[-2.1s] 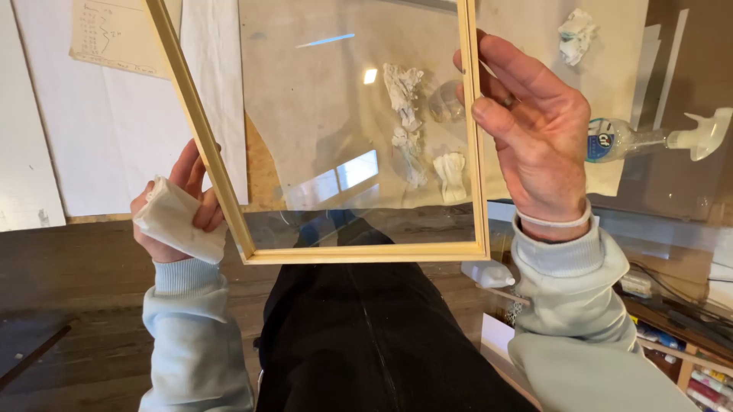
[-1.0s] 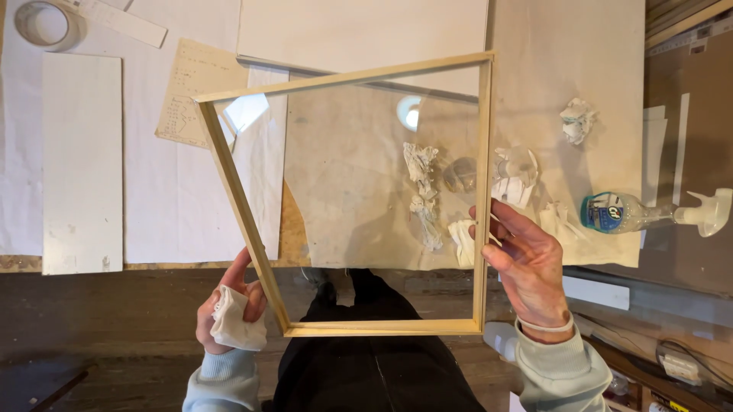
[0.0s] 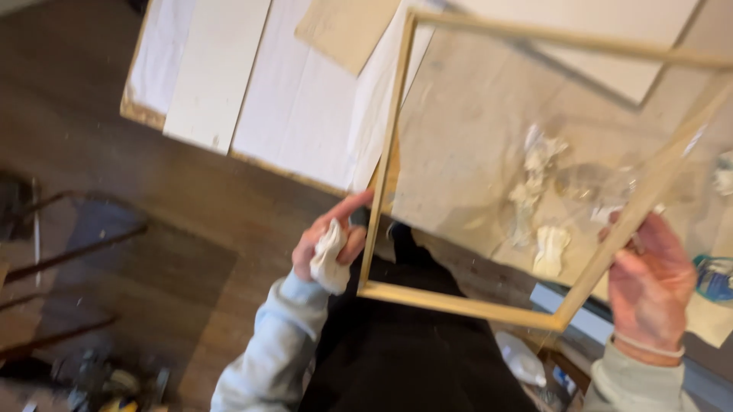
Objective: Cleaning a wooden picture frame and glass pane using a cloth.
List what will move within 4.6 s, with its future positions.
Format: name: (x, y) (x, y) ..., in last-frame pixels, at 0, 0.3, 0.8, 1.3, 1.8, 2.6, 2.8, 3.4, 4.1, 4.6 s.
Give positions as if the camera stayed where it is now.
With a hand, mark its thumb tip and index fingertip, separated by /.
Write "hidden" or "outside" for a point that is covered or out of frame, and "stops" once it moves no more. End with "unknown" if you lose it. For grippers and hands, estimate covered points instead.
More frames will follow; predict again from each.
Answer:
light wooden picture frame: (521, 172) (513, 166) (506, 159) (493, 156) (498, 153) (497, 153) (500, 153) (518, 172) (529, 171) (538, 161)
clear glass pane: (521, 172) (513, 166) (506, 159) (493, 156) (498, 153) (497, 153) (500, 153) (518, 172) (529, 171) (536, 160)
folded white cloth: (330, 256) (323, 247) (318, 224) (305, 212) (333, 214) (342, 218) (342, 217) (404, 202) (412, 208) (435, 165)
left hand: (321, 227)/(368, 192) (320, 211)/(369, 182) (316, 188)/(368, 161) (297, 175)/(349, 157) (331, 174)/(369, 155) (340, 186)/(371, 164) (339, 182)/(372, 162) (400, 170)/(417, 169) (415, 172)/(414, 189) (433, 167)/(430, 148)
right hand: (619, 256)/(642, 218) (619, 234)/(648, 196) (628, 224)/(645, 197) (626, 221)/(650, 174) (625, 227)/(654, 176) (613, 234)/(639, 191) (613, 228)/(634, 185) (614, 209)/(634, 178) (606, 214)/(634, 181) (600, 210)/(634, 172)

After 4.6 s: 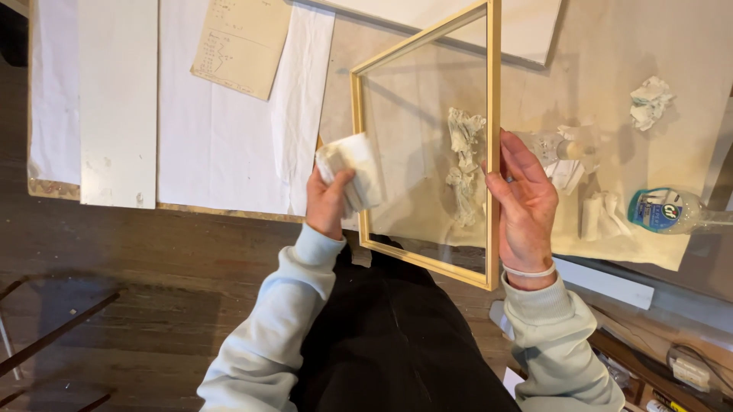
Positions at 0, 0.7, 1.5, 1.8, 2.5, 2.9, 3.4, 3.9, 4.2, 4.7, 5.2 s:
light wooden picture frame: (426, 147) (381, 145) (384, 143) (389, 140) (399, 148) (416, 135) (511, 127) (467, 135) (431, 137) (433, 132) (492, 76)
clear glass pane: (424, 147) (368, 145) (312, 145) (308, 140) (302, 158) (226, 182) (89, 215) (206, 181) (270, 148) (289, 145) (231, 125)
folded white cloth: (353, 169) (347, 132) (288, 147) (283, 145) (273, 151) (158, 202) outside (134, 187) (215, 141) (233, 143) (175, 152)
left hand: (349, 172)/(345, 154) (343, 141)/(355, 122) (271, 142)/(274, 113) (286, 139)/(280, 123) (273, 143)/(267, 139) (140, 187)/(143, 177) outside (106, 177)/(103, 152) (201, 124)/(204, 114) (219, 130)/(218, 114) (156, 139)/(160, 134)
right hand: (489, 178)/(508, 135) (385, 180)/(397, 129) (405, 173)/(421, 116) (411, 157)/(425, 102) outside outside outside/(607, 156) (537, 228)/(510, 180) (507, 223)/(481, 184) (485, 237)/(466, 193) (451, 237)/(458, 176)

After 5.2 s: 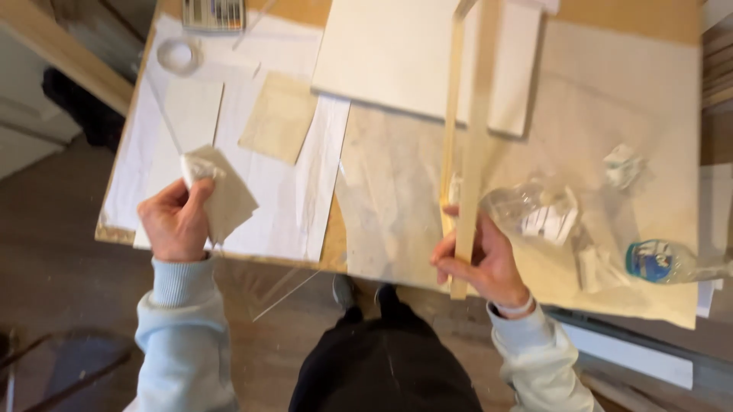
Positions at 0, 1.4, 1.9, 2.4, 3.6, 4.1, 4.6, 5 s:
light wooden picture frame: (470, 132) (439, 183) (445, 178) (441, 176) (440, 173) (441, 173) (444, 167) (439, 163)
clear glass pane: (263, 172) (295, 171) (295, 170) (291, 177) stops
folded white cloth: (218, 192) (274, 198) (290, 209) (290, 216) (295, 221) (296, 221) (288, 222) (289, 226)
left hand: (205, 181)/(208, 178) (273, 203)/(270, 192) (290, 215)/(287, 205) (291, 225)/(288, 215) (296, 230)/(294, 221) (298, 230)/(291, 221) (293, 230)/(276, 221) (291, 232)/(277, 229)
right hand: (445, 263)/(450, 212) (510, 189)/(492, 171) (520, 183)/(504, 169) (522, 183)/(506, 171) (526, 191)/(515, 176) (529, 189)/(518, 172) (508, 182)/(525, 154) (499, 178)/(516, 151)

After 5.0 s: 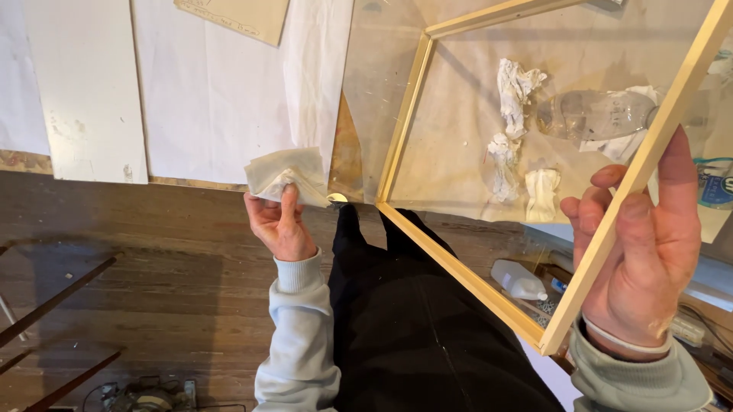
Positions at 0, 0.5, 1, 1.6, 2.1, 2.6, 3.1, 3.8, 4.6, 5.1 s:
folded white cloth: (286, 177) (283, 174) (284, 175) (277, 175) (280, 172) (280, 177) (279, 179) (272, 180) (273, 173) (273, 172)
left hand: (289, 186)/(270, 181) (287, 186)/(267, 180) (287, 186)/(266, 178) (278, 185)/(249, 170) (281, 185)/(251, 168) (283, 189)/(252, 172) (281, 191)/(251, 173) (272, 194)/(240, 174) (271, 184)/(245, 169) (274, 182)/(251, 168)
right hand: (634, 198)/(666, 147) (635, 201)/(654, 162) (641, 206)/(618, 219) (636, 223)/(614, 215) (633, 214)/(613, 212) (629, 209)/(661, 163) (622, 200)/(663, 152) (624, 202)/(661, 151) (626, 204)/(655, 157) (631, 213)/(653, 169)

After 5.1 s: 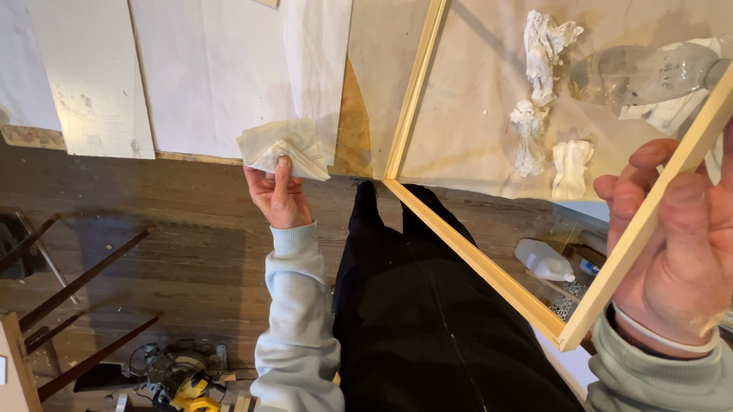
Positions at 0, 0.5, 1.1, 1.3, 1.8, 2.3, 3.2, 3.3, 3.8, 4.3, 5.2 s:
light wooden picture frame: (544, 114) (542, 122) (550, 123) (558, 119) (573, 108) (576, 103) (558, 108) (558, 108) (559, 104) (556, 106) (560, 128)
folded white cloth: (282, 149) (283, 148) (285, 146) (286, 147) (288, 147) (286, 150) (284, 154) (284, 153) (285, 153) (286, 157) (274, 169)
left hand: (282, 159)/(259, 145) (283, 159)/(260, 144) (280, 157)/(259, 143) (281, 157)/(260, 142) (282, 158)/(261, 141) (281, 162)/(259, 145) (281, 164)/(255, 148) (281, 164)/(254, 147) (282, 164)/(256, 148) (284, 167)/(259, 150) (271, 179)/(248, 166)
right hand: (679, 192)/(714, 137) (679, 207)/(648, 200) (653, 193)/(682, 131) (658, 193)/(676, 122) (653, 196)/(673, 121) (645, 202)/(671, 120) (644, 208)/(662, 136) (642, 208)/(652, 145) (649, 203)/(666, 126) (645, 198)/(688, 123) outside

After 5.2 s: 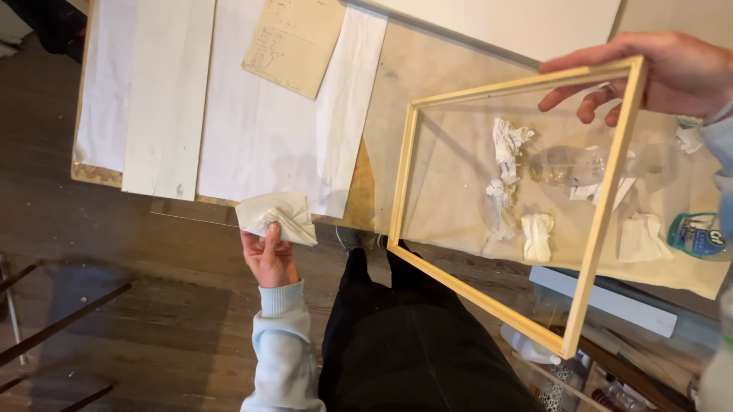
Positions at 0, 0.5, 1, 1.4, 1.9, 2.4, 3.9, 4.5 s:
light wooden picture frame: (504, 189) (556, 141) (649, 167) (551, 189) (527, 180) (525, 176) (526, 187) (531, 176)
clear glass pane: (286, 143) (231, 122) (259, 105) (295, 131) (305, 138) (304, 137) (301, 145) (301, 138)
folded white cloth: (276, 217) (227, 213) (247, 192) (278, 198) (290, 205) (296, 203) stops
left hand: (273, 225)/(254, 214) (224, 227)/(200, 211) (241, 204)/(222, 199) (273, 208)/(252, 195) (286, 213)/(268, 200) (293, 210)/(274, 198) stops
right hand: (591, 49)/(547, 68) (674, 287)/(647, 204) outside (654, 310)/(615, 278) (622, 284)/(589, 261) (617, 290)/(581, 258) (625, 295)/(594, 269) (591, 286)/(580, 300)

